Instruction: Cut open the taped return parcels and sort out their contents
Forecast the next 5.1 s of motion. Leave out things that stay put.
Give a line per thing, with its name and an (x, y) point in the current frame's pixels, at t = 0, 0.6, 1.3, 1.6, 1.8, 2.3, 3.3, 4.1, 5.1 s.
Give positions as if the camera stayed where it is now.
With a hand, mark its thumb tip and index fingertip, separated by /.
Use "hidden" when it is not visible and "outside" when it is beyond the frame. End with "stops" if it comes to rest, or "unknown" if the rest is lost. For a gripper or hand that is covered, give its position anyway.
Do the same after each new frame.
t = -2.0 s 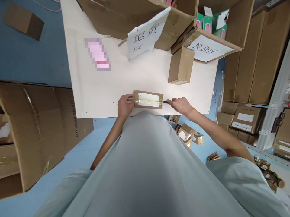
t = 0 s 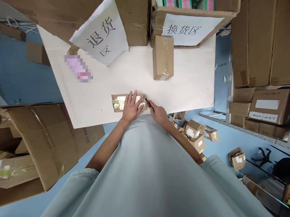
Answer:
small taped cardboard box with white label: (129, 102) (128, 103) (129, 104) (129, 104) (129, 104) (140, 99) (145, 100) (143, 98) (145, 99)
red and black utility knife: (150, 105) (146, 108) (147, 112) (153, 113) (154, 110) (162, 99) (150, 104) (147, 106) (160, 93)
left hand: (144, 104)/(144, 96) (144, 106)/(145, 98) (142, 107)/(145, 99) (145, 112)/(144, 106) (142, 112)/(144, 105) (148, 109)/(144, 101) (138, 96)/(136, 95) (133, 95)/(132, 93) (145, 114)/(138, 108)
right hand: (152, 108)/(150, 100) (149, 115)/(147, 103) (149, 119)/(149, 110) (154, 117)/(155, 109) (156, 115)/(156, 107) (161, 102)/(163, 94) (150, 108)/(148, 98) (146, 110)/(149, 99) (153, 97)/(160, 97)

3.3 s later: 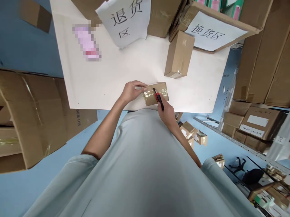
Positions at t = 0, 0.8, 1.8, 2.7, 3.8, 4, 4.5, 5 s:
small taped cardboard box with white label: (155, 94) (153, 91) (154, 94) (149, 88) (151, 90) (150, 90) (150, 90) (154, 90)
red and black utility knife: (159, 99) (156, 100) (169, 91) (165, 92) (145, 101) (146, 105) (164, 86) (167, 85)
left hand: (149, 88)/(147, 87) (144, 86)/(143, 85) (151, 108)/(145, 101) (149, 103)/(142, 95) (148, 104)/(140, 100) (148, 104)/(141, 92) (145, 94)/(142, 84) (148, 96)/(147, 84)
right hand: (159, 104)/(158, 93) (155, 104)/(159, 94) (162, 93)/(168, 94) (162, 96)/(164, 86) (149, 112)/(149, 98) (150, 112)/(149, 100) (162, 92)/(165, 83) (164, 90)/(169, 82)

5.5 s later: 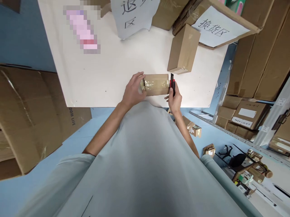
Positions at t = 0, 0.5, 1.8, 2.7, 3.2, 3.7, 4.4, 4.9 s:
small taped cardboard box with white label: (155, 84) (155, 84) (154, 86) (147, 87) (137, 88) (153, 89) stops
red and black utility knife: (173, 85) (172, 93) (168, 99) (172, 96) (158, 89) (170, 91) (148, 89) (148, 90)
left hand: (150, 89)/(148, 76) (164, 90)/(164, 90) (163, 91)/(163, 92) (153, 92)/(155, 87) (132, 95)/(122, 82) (141, 91)/(140, 88) stops
right hand: (172, 88)/(174, 80) (171, 96)/(172, 87) (168, 109)/(170, 97) (172, 101)/(172, 95) (157, 88)/(157, 91) (170, 94)/(169, 92) (155, 91)/(148, 88) (157, 91)/(150, 89)

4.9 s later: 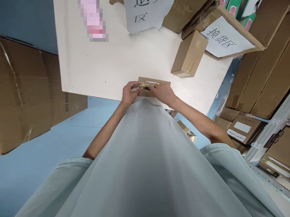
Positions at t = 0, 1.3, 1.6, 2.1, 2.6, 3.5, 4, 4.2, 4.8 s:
small taped cardboard box with white label: (154, 88) (150, 88) (148, 88) (144, 87) (154, 87) (155, 87) (155, 90) (156, 90) (151, 90)
red and black utility knife: (148, 88) (169, 93) (165, 95) (164, 90) (169, 88) (147, 94) (147, 99) (147, 99) (144, 96)
left hand: (141, 88)/(140, 84) (139, 88)/(135, 84) (133, 87)/(128, 82) (127, 84)/(126, 81) (140, 77)/(141, 75) (148, 81)/(147, 78) (148, 87)/(149, 84) (147, 86)/(148, 84) (144, 83)/(144, 81)
right hand: (157, 90)/(150, 87) (170, 95)/(166, 92) (166, 95)/(160, 92) (164, 91)/(159, 88) (169, 91)/(168, 83) (146, 97)/(148, 89) (149, 106)/(151, 97) (150, 109)/(150, 97) (148, 102)/(145, 93)

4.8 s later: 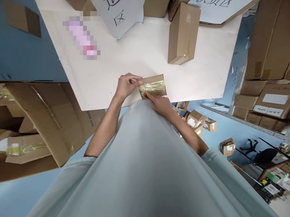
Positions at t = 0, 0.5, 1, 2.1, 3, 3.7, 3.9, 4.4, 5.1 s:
small taped cardboard box with white label: (151, 87) (152, 84) (155, 83) (154, 84) (147, 85) (145, 81) (155, 80) (155, 81) (152, 85)
red and black utility knife: (145, 95) (149, 96) (176, 88) (169, 87) (176, 81) (175, 78) stops
left hand: (142, 82)/(142, 80) (143, 79)/(142, 77) (167, 83)/(166, 84) (166, 85)/(166, 86) (143, 90)/(146, 85) (127, 90)/(128, 83) (137, 89)/(139, 82) (140, 83)/(138, 84) (140, 92)/(137, 87)
right hand: (151, 100)/(146, 92) (158, 98)/(148, 94) (176, 91)/(173, 84) (171, 96)/(171, 86) (176, 86)/(178, 78) (162, 82)/(160, 85) (169, 84)/(167, 84) (168, 83)/(168, 84) (164, 83)/(162, 74)

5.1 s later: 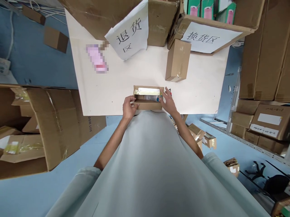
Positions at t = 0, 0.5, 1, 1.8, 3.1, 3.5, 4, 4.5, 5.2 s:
small taped cardboard box with white label: (149, 98) (149, 95) stops
colorful yellow printed packet: (150, 98) (150, 98) (150, 98) (155, 92) (151, 93) (150, 89) (150, 92) (147, 84) (135, 88)
left hand: (138, 104)/(135, 99) (138, 102)/(134, 100) (151, 100)/(153, 97) (154, 99)/(153, 98) (146, 98)/(145, 98) (142, 91)/(144, 91) (141, 88)/(144, 88) (132, 76)/(133, 76) (123, 76)/(124, 78)
right hand: (159, 97)/(159, 89) (161, 84)/(159, 85) (163, 81)/(160, 81) (167, 97)/(164, 96) (159, 97)/(158, 98) (160, 90)/(162, 82) (160, 92)/(157, 89) (161, 94)/(159, 92) (150, 93)/(151, 91)

